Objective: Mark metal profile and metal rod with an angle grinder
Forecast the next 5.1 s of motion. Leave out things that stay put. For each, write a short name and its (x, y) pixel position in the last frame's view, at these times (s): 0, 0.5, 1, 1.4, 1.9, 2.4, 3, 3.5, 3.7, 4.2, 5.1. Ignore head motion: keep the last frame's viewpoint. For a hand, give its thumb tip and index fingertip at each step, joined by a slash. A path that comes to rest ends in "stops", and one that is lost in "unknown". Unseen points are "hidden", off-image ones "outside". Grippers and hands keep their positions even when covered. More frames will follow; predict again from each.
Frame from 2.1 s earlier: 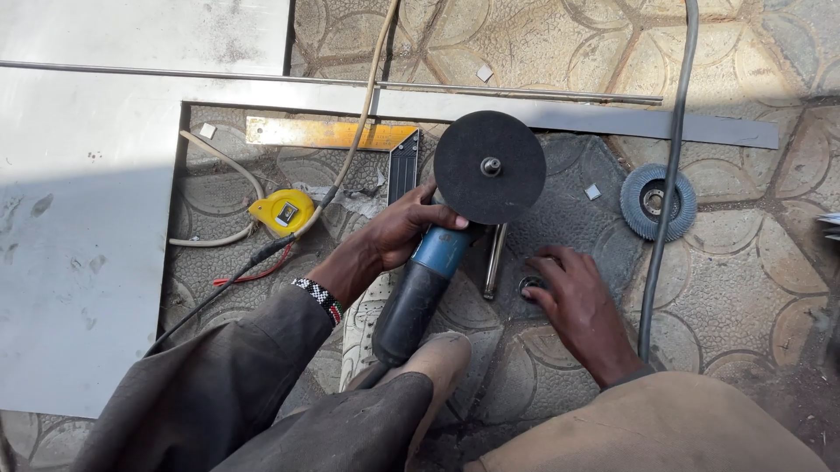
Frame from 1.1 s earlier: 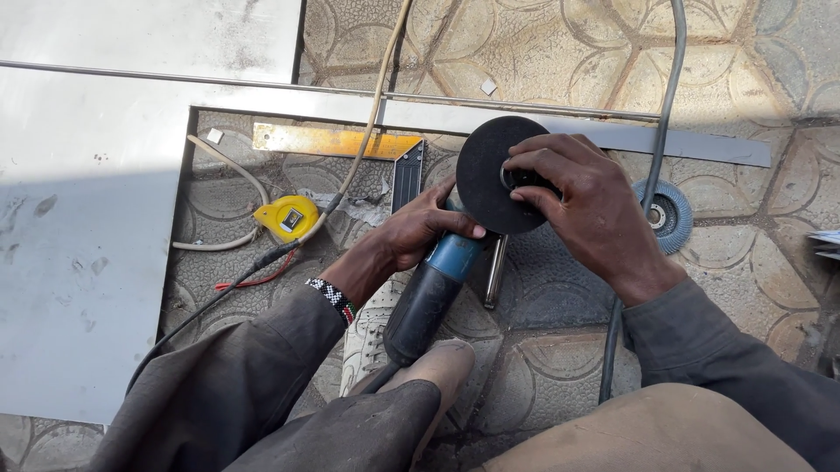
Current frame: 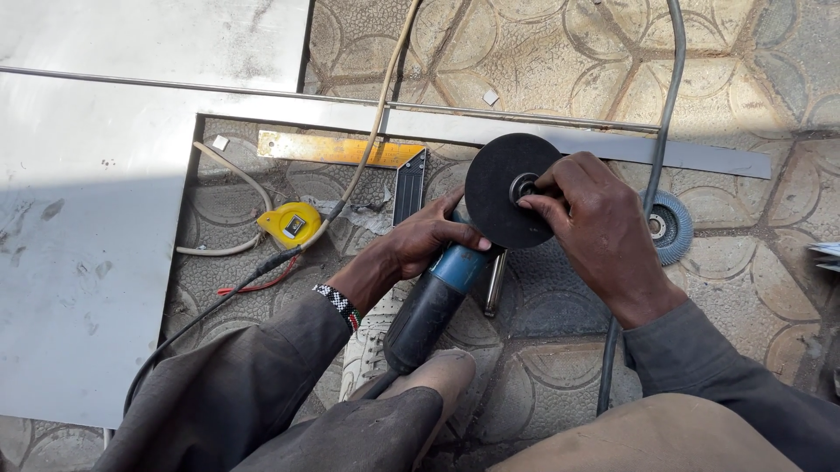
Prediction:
blue angle grinder with black disc: (458, 267) (460, 268) (460, 270) (455, 267) (451, 266) (460, 274) (458, 268) (458, 265) (458, 267) (458, 267) (584, 182)
round metal lock nut: (525, 190) (518, 194) (525, 193) (516, 187) (513, 187) (526, 201) (522, 194) hidden hidden hidden (592, 44)
left hand: (484, 248)/(502, 192) (483, 247)/(500, 190) (485, 250)/(504, 194) (480, 247)/(497, 190) (479, 247)/(493, 191) (490, 257)/(505, 197) (486, 248)/(502, 192) (483, 245)/(493, 187) (479, 246)/(479, 181) (481, 243)/(484, 190) (594, 143)/(573, 112)
right hand: (524, 200)/(542, 194) (522, 207)/(518, 176) (533, 192)/(563, 206) (542, 195)/(533, 171) (537, 197)/(532, 174) (521, 199)/(520, 175) (483, 220)/(526, 125) (463, 202)/(489, 122) (460, 198)/(506, 117) (458, 196)/(509, 113) (601, 198)/(551, 196)

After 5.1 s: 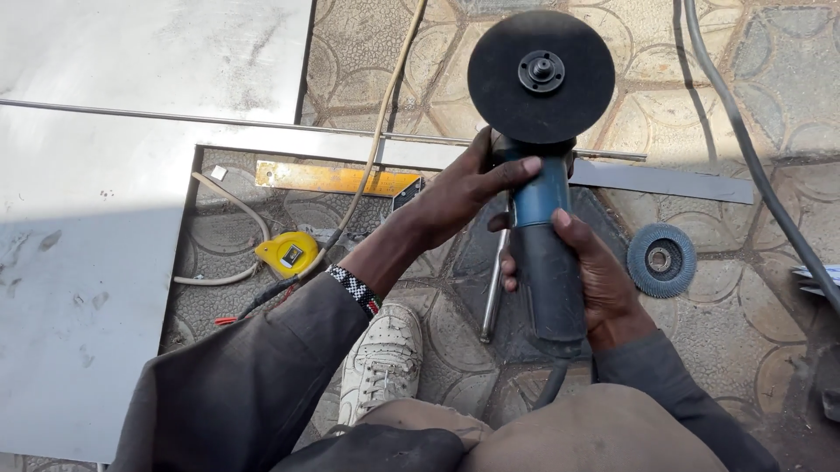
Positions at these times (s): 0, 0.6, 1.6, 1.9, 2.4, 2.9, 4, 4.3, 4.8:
blue angle grinder with black disc: (541, 197) (676, 334) (670, 357) (666, 353) (655, 350) (627, 313) (632, 306) stops
round metal lock nut: (541, 71) (662, 251) (651, 274) (652, 276) (652, 272) (627, 241) (629, 237) (623, 235) (623, 230)
long thin metal rod: (323, 130) (323, 130) (323, 130) (323, 130) (323, 130) (366, 124) (331, 129) (337, 134) (333, 128)
beige power cable: (377, 138) (377, 138) (401, 124) (354, 169) (88, 164) hidden (214, 164) stops
left hand: (542, 162)/(531, 131) (440, 175)/(438, 150) (423, 209)/(414, 143) (338, 204)/(352, 211) (117, 76)/(58, 6) (468, 194)/(490, 159) (474, 185)/(498, 167) (517, 183)/(489, 183) (521, 170)/(487, 170)
right hand: (556, 211)/(513, 209) (666, 349)/(676, 321) (640, 359)/(689, 349) (636, 363)/(688, 356) (623, 354)/(681, 365) (601, 305)/(656, 307) (605, 302)/(647, 316) (598, 303)/(645, 311) (598, 299)/(648, 303)

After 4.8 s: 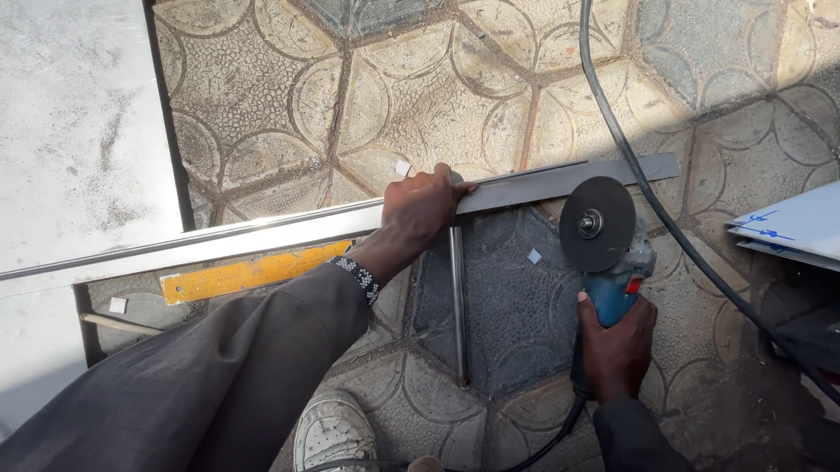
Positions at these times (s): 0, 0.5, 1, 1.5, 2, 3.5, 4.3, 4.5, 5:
blue angle grinder with black disc: (610, 296) (612, 305) (635, 364) (623, 357) (623, 357) (623, 357) (623, 357) (609, 357) (604, 363)
round metal lock nut: (589, 223) (588, 233) (621, 293) (616, 286) (616, 286) (616, 286) (616, 286) (606, 282) (615, 279)
long thin metal rod: (262, 226) (266, 233) (229, 250) (206, 231) (204, 223) (172, 236) (172, 239) (183, 238) (235, 237)
short steel tube: (459, 304) (459, 304) (459, 304) (466, 292) (494, 358) (397, 79) stops
yellow and black try square: (276, 269) (276, 269) (276, 269) (276, 269) (276, 269) (273, 267) (277, 285) (277, 285) (268, 286)
left hand: (477, 192)/(441, 197) (462, 202)/(427, 203) (418, 230)/(381, 227) (389, 196)/(394, 194) (331, 211)/(340, 198) (194, 270)/(213, 249) (295, 212)/(310, 213) (289, 213)/(302, 213) (409, 245)/(413, 235)
right hand: (583, 300)/(630, 290) (586, 309)/(628, 298) (609, 367)/(645, 368) (453, 336)/(480, 307) (486, 372)/(490, 351) (324, 306)/(334, 274) (643, 367)/(676, 360) (624, 346)/(675, 337) (606, 355)/(612, 324)

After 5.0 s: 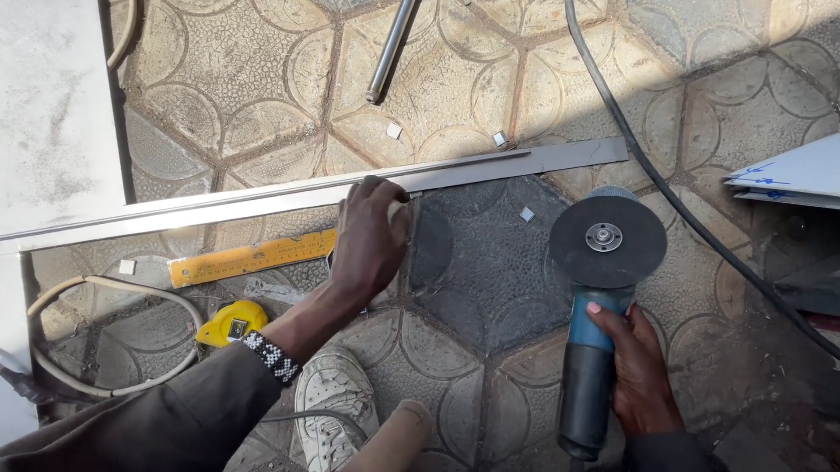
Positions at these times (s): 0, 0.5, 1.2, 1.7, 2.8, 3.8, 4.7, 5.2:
blue angle grinder with black disc: (597, 317) (606, 274) (640, 302) (642, 284) (619, 229) (599, 226) (626, 237) (619, 243)
round metal lock nut: (604, 237) (634, 165) (605, 212) (580, 214) (554, 171) (533, 173) (569, 167) (556, 183)
long thin metal rod: (236, 199) (236, 199) (251, 206) (270, 190) (274, 192) (270, 193) (276, 196) (278, 197)
left hand: (404, 210)/(408, 202) (586, 392)/(568, 327) (426, 184)/(428, 181) (422, 176)/(434, 178) (426, 180)/(435, 185) (423, 180)/(436, 188) stops
right hand: (597, 307)/(604, 282) (682, 263)/(607, 221) (680, 264)/(604, 280) (660, 245)/(615, 241) (626, 187)/(592, 211) (603, 187)/(578, 213) (651, 191)/(596, 210) (628, 197)/(605, 212)

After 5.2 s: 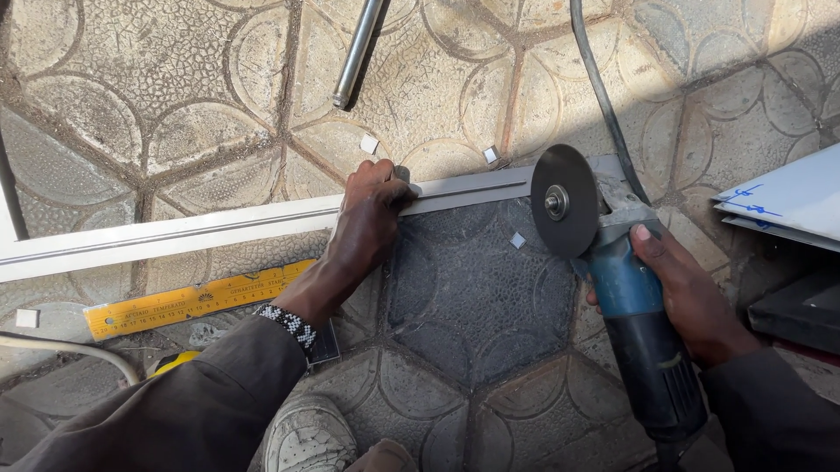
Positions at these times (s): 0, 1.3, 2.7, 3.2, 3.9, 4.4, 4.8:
blue angle grinder with black disc: (623, 278) (595, 262) (602, 288) (564, 300) (572, 290) (554, 291) (552, 305)
round metal lock nut: (555, 202) (525, 190) (530, 213) (488, 230) (499, 218) (481, 220) (479, 233)
long thin metal rod: (223, 227) (207, 231) (220, 231) (217, 228) (212, 232) stops
left hand: (400, 194)/(418, 199) (396, 199)/(417, 203) (425, 194)/(422, 205) (419, 195)/(431, 196) (413, 194)/(423, 201) (404, 194)/(409, 205) (405, 193)/(408, 206)
right hand: (638, 230)/(607, 238) (604, 215)/(576, 230) (610, 239)/(581, 263) (565, 250)/(545, 258) (576, 239)/(555, 253) (555, 244)/(538, 254) (553, 258)/(536, 259)

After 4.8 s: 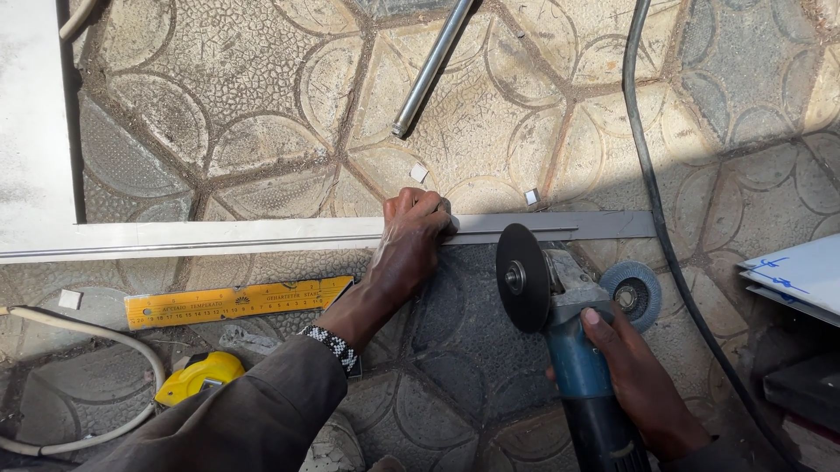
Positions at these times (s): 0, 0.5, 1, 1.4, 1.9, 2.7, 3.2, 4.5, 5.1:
blue angle grinder with black disc: (581, 359) (583, 342) (586, 337) (596, 419) (591, 401) (558, 337) (568, 362) (689, 303) (702, 315)
round metal lock nut: (514, 277) (519, 260) (521, 255) (536, 324) (530, 306) (496, 256) (506, 276) (632, 212) (644, 220)
long thin metal rod: (256, 241) (253, 244) (252, 245) (263, 242) (261, 240) (245, 243) (246, 243) (283, 239) (288, 240)
left hand: (447, 228)/(448, 242) (440, 232)/(443, 245) (444, 232)/(447, 246) (447, 230)/(456, 237) (441, 230)/(453, 230) (424, 229)/(429, 245) (433, 228)/(443, 236) (441, 227)/(454, 231) (448, 225)/(455, 230)
right hand: (589, 314)/(568, 310) (592, 294)/(569, 306) (594, 288)/(571, 296) (617, 372)/(579, 364) (610, 355)/(579, 336) (568, 291)/(549, 295) (581, 323)/(551, 322) (723, 259)/(651, 271) (741, 270)/(665, 281)

